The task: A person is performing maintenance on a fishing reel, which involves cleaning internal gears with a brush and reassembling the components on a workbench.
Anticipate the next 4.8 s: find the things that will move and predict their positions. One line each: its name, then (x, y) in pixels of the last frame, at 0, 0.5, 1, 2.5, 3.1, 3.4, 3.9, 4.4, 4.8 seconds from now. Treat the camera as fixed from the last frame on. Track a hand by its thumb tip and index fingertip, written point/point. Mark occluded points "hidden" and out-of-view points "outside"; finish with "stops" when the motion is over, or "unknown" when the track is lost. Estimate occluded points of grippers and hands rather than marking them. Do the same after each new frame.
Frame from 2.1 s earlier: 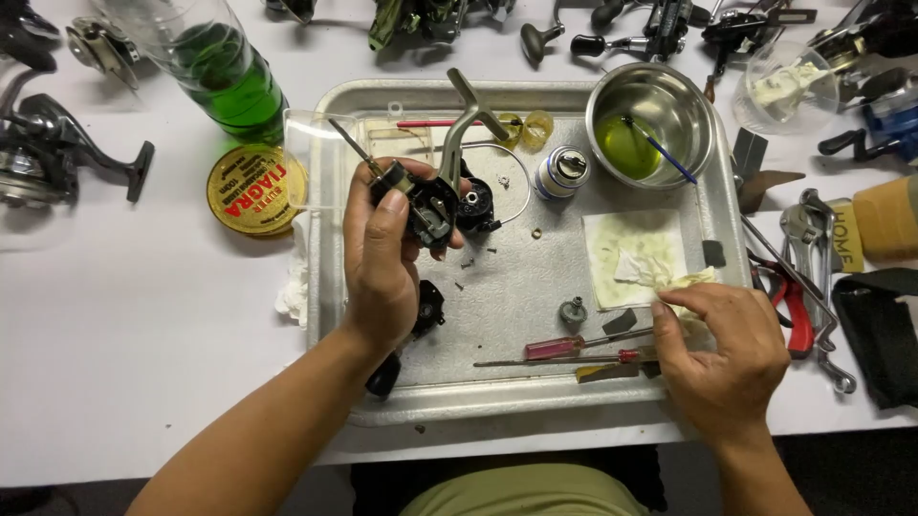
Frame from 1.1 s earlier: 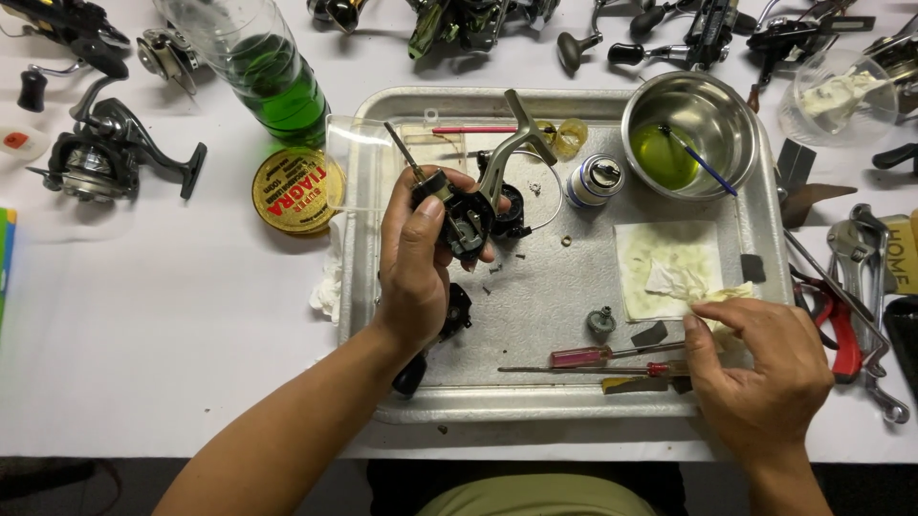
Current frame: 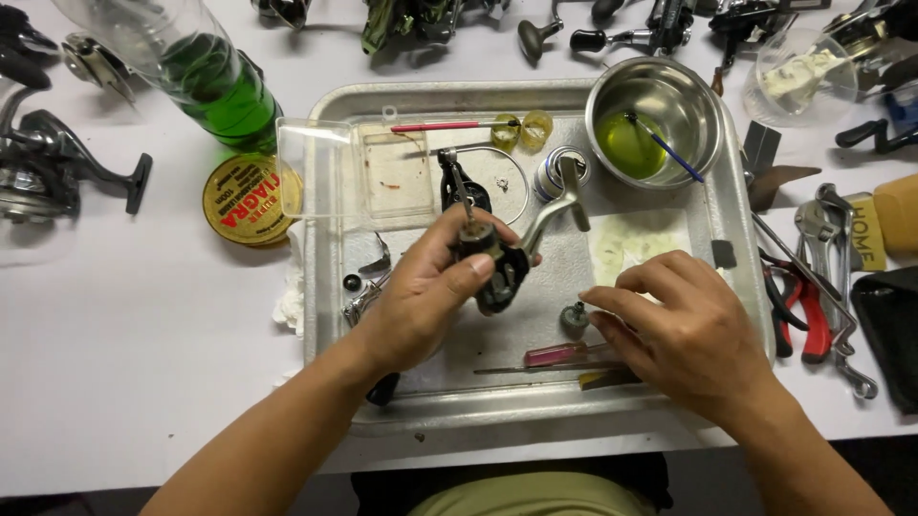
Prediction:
black fishing reel body with silver foot: (496, 267) (538, 309) (536, 313) (531, 322) stops
gray metal drive gear with shaft: (574, 317) (580, 314) (616, 329) (578, 325) (556, 322) (557, 323) (553, 318) (552, 310) (543, 300)
left hand: (489, 265)/(506, 246) (537, 316)/(547, 280) (537, 326)/(534, 284) (543, 333)/(547, 317) (543, 323)/(543, 314) (547, 327)/(544, 315) (543, 323)/(539, 312) (539, 320)/(536, 306) (526, 303)/(526, 295)
right hand: (596, 311)/(593, 293) (596, 315)/(600, 306) (633, 339)/(639, 326) (599, 331)/(599, 322) (575, 330)/(582, 315) (574, 329)/(586, 316) (567, 323)/(579, 315) (502, 119)/(500, 112) (450, 142)/(456, 129)

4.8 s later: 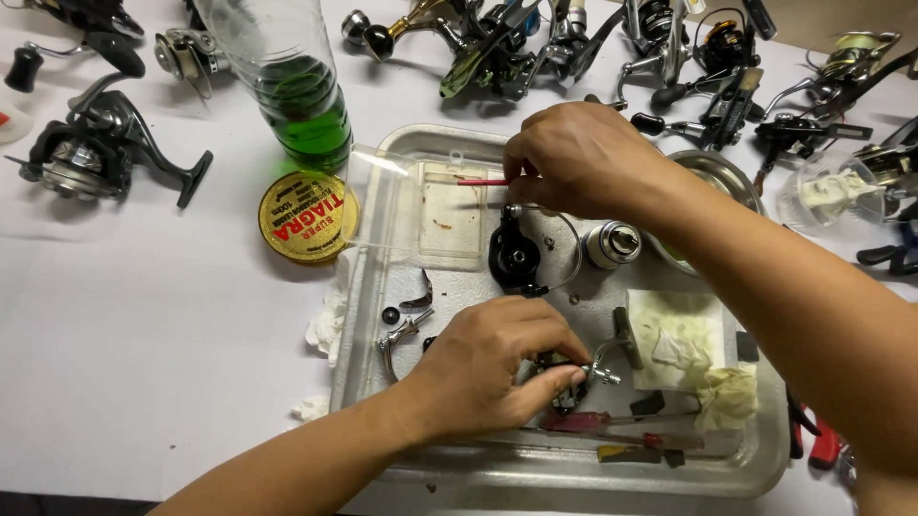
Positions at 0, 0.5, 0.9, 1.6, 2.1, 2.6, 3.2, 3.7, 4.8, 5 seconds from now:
gray metal drive gear with shaft: (595, 371) (597, 366) (597, 368) (595, 367) (595, 366) (594, 367) (592, 365) (588, 355) (594, 352) (595, 352)
pink-handled small brush: (495, 182) (605, 110) (615, 151) (597, 162) (596, 161) (593, 162) (648, 149) (634, 167) (737, 366) (730, 359)
left hand: (581, 373)/(581, 364) (584, 372)/(580, 365) (585, 368)/(581, 364) (584, 365)/(577, 361) (581, 365)/(579, 361) (584, 368)/(579, 361) (581, 366)/(578, 360) (572, 353)/(581, 347) (584, 353)/(582, 350) (584, 353)/(581, 350)
right hand: (511, 194)/(518, 183) (613, 136)/(609, 120) (601, 164)/(615, 149) (586, 173)/(592, 161) (581, 177)/(585, 161) (574, 166)/(592, 160) (633, 150)/(657, 142) (624, 179)/(635, 167) (716, 364)/(757, 356) (711, 354)/(748, 353)

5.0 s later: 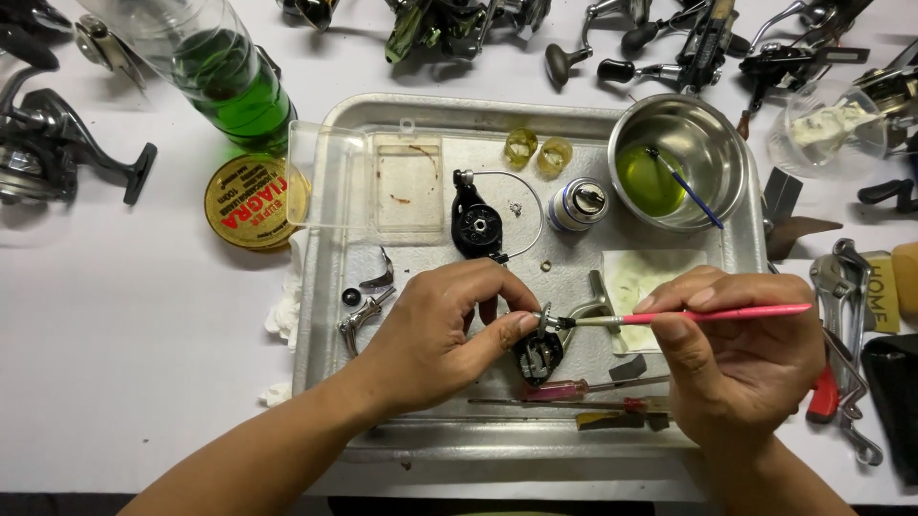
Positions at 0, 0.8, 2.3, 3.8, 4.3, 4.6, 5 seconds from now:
pink-handled small brush: (683, 315) (684, 340) (655, 374) (689, 313) (660, 335) (658, 350) (662, 352)
right hand: (664, 311)/(705, 307) (656, 327)/(712, 333) (633, 372)/(681, 377) (689, 314)/(719, 299) (648, 333)/(686, 328) (636, 345)/(678, 349) (641, 344)/(679, 352)

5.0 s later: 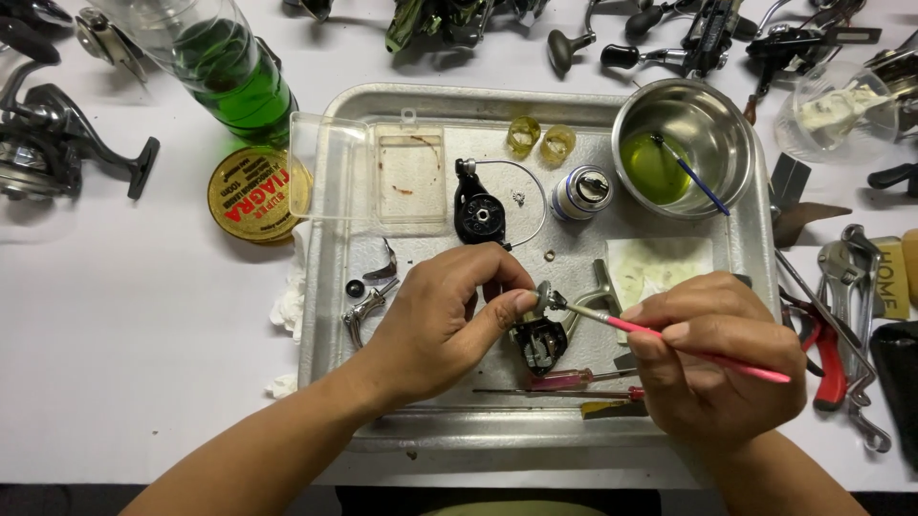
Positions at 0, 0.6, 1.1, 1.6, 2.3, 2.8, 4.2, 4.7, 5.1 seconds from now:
gray metal drive gear with shaft: (544, 298) (545, 301) (539, 301) (536, 301) (537, 300) (539, 300) (536, 313) stops
pink-handled small brush: (664, 338) (686, 318) (642, 347) (640, 358) (641, 357) (683, 347) (652, 333) (644, 332) (642, 331)
left hand: (531, 296)/(526, 303) (531, 302)/(529, 300) (529, 294)/(519, 305) (526, 291)/(516, 308) (526, 294)/(516, 311) (527, 294)/(520, 311) (530, 304)/(515, 319) stops
right hand: (643, 331)/(681, 337) (671, 309)/(713, 307) (610, 339)/(652, 343) (614, 351)/(647, 358) (613, 348)/(648, 356) (659, 340)/(711, 343) (621, 330)/(659, 329) (610, 327)/(653, 326) (607, 325)/(647, 325)

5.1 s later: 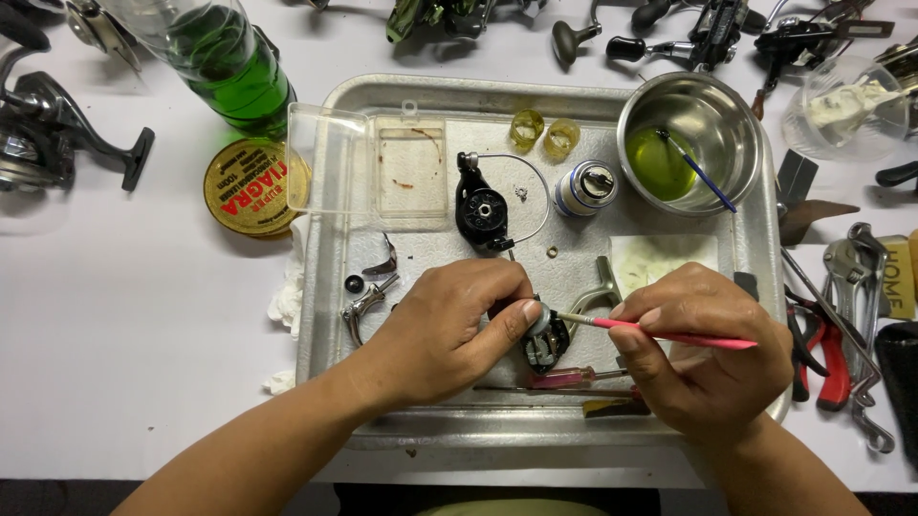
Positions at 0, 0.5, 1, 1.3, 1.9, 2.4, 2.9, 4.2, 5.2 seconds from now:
pink-handled small brush: (650, 330) (647, 328) (645, 327) (644, 325) (638, 324) (632, 322) (626, 321) (617, 322) (685, 319)
right hand: (613, 323)/(656, 323) (611, 322)/(654, 321) (608, 319)/(650, 318) (607, 319)/(650, 318) (599, 317)/(640, 317) (595, 317)/(632, 313) (586, 319)/(624, 315) (580, 319)/(610, 316) (652, 313)/(694, 315)

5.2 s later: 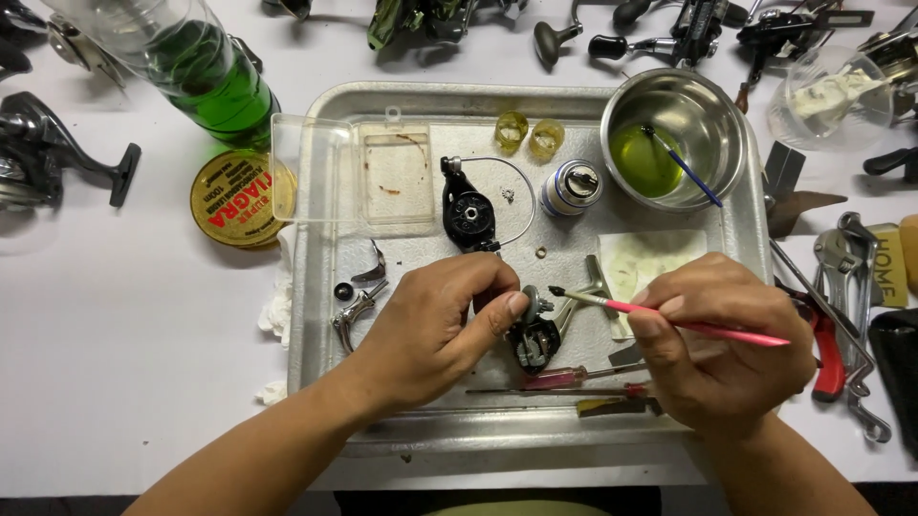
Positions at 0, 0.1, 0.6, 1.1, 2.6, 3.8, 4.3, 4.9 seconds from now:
gray metal drive gear with shaft: (532, 302) (532, 300) (519, 277) (520, 283) (529, 297) (534, 301) stops
pink-handled small brush: (666, 317) (687, 319) (686, 349) (676, 361) (651, 367) (640, 367) (632, 375) (637, 380)
left hand: (520, 298)/(512, 314) (521, 298)/(510, 311) (503, 273)/(508, 286) (504, 281)/(513, 288) (516, 294)/(512, 304) (523, 306)/(516, 306) stops
right hand: (633, 311)/(674, 312) (660, 310)/(703, 314) (668, 331)/(711, 341) (660, 351)/(698, 360) (621, 357)/(662, 365) (615, 358)/(649, 358) (607, 369)/(644, 379) (607, 369)/(645, 377)

